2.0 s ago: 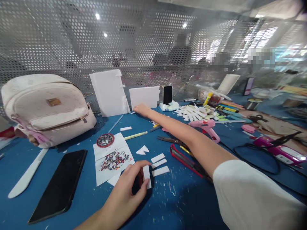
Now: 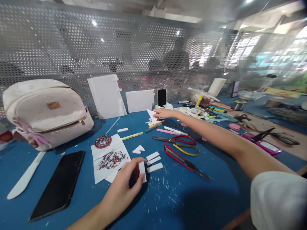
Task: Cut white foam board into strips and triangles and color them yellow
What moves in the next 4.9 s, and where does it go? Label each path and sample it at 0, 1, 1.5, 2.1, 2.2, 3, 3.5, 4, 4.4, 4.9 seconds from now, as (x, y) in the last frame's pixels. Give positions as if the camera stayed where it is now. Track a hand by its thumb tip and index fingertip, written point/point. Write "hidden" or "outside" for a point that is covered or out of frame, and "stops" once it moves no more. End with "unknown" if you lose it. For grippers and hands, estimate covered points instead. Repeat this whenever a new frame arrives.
white foam triangle: (152, 116) (156, 124) (153, 124) (149, 117) (144, 121) (148, 108) hidden hidden hidden (158, 108)
right hand: (153, 116)/(154, 117) (157, 123)/(154, 122) (149, 125)/(149, 122) (146, 119)/(146, 116) (142, 122)/(142, 120) (148, 111)/(149, 108) (147, 111)/(146, 107) (150, 115)/(149, 114) (152, 105)/(152, 107) (160, 107)/(161, 106)

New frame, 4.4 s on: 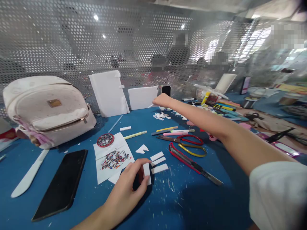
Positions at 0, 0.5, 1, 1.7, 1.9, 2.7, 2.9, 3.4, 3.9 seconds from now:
wide white foam strip: (147, 174) (147, 174) (147, 174) (147, 175) (147, 174) (146, 173) (142, 167) (144, 164) (145, 168)
white foam triangle: hidden (162, 106) (165, 107) (168, 111) (165, 107) (152, 113) stops
left hand: (146, 175)/(152, 163) (146, 175)/(152, 163) (146, 176)/(151, 164) (145, 176)/(151, 164) (146, 177)/(151, 164) (145, 173)/(148, 162) (144, 167)/(141, 158) (147, 167)/(143, 159) (147, 170)/(144, 168)
right hand: (156, 103)/(156, 105) (165, 105)/(166, 104) (174, 116)/(175, 115) (167, 112)/(168, 111) (164, 109)/(165, 107) (149, 134)/(146, 133) (149, 172)/(150, 170) (151, 167)/(156, 171) (152, 175)/(155, 171)

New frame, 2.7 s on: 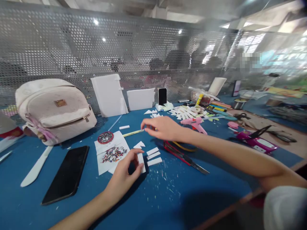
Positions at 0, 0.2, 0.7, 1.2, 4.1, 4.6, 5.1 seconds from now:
wide white foam strip: (141, 163) (138, 158) (141, 156) (141, 159) hidden hidden hidden
left hand: (141, 163)/(144, 153) (140, 158)/(138, 151) (142, 158)/(140, 151) (143, 160)/(140, 159) (166, 224)/(168, 229) (167, 224)/outside outside
right hand: (145, 130)/(142, 130) (144, 161)/(145, 160) (146, 157)/(151, 161) (147, 164)/(150, 162) (149, 171)/(152, 170) (151, 171)/(153, 170) (142, 171)/(146, 168)

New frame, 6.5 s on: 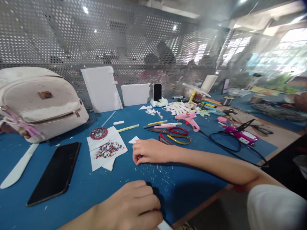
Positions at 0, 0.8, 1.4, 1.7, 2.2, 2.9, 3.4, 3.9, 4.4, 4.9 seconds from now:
wide white foam strip: (165, 226) (167, 224) (167, 224) (167, 224) (167, 223) (167, 224) (166, 223) (148, 174) (140, 161) (148, 156)
left hand: outside/(162, 220) outside/(163, 218) outside/(163, 217) outside/(164, 217) outside/(164, 218) outside/(164, 216) outside/(163, 216) (143, 173)/(144, 172) (137, 159)/(141, 154) (149, 155)/(149, 161)
right hand: (136, 165)/(138, 164) (160, 171)/(163, 172) (159, 172)/(161, 172) (162, 172)/(163, 171) (161, 172)/(163, 172) (155, 106)/(155, 108) (151, 107)/(151, 104) (146, 135)/(148, 136) (154, 145)/(151, 144) (154, 156)/(148, 152)

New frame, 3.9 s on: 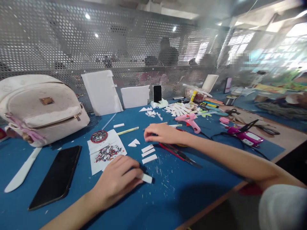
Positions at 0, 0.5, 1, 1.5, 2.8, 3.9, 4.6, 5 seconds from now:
wide white foam strip: (146, 178) (138, 165) (146, 160) (150, 160) (148, 163) (148, 170) (148, 164) (151, 167)
left hand: (141, 178)/(142, 176) (136, 163)/(140, 158) (147, 159)/(147, 165) (148, 162)/(154, 167) (150, 163)/(149, 163) (151, 169)/(155, 170) (151, 164)/(150, 166) (153, 166)/(152, 167)
right hand: (145, 139)/(147, 139) (153, 148)/(150, 147) (151, 160)/(145, 156) (156, 165)/(151, 158) (156, 164)/(159, 154) (156, 174)/(158, 164) (157, 164)/(165, 161) (156, 169)/(165, 158)

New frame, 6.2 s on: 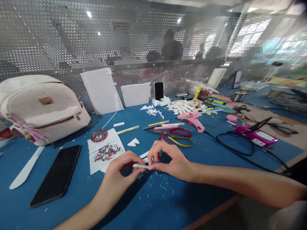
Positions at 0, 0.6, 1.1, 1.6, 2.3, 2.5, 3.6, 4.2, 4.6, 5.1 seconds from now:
wide white foam strip: (141, 166) (144, 172) (142, 176) (142, 180) (142, 182) (147, 200) (126, 171) (132, 176) stops
left hand: (144, 166)/(145, 168) (146, 169)/(142, 174) (142, 170)/(140, 179) (136, 173)/(137, 185) (136, 174)/(138, 186) (143, 195)/(143, 204) (125, 174)/(131, 165) (127, 165)/(130, 169) stops
right hand: (149, 168)/(154, 163) (144, 175)/(150, 164) (146, 173)/(148, 168) (148, 104)/(149, 102) (150, 105)/(150, 104) (150, 103)/(147, 103) (139, 175)/(131, 161) (138, 184)/(133, 162) (142, 180)/(137, 174) (141, 165)/(138, 166)

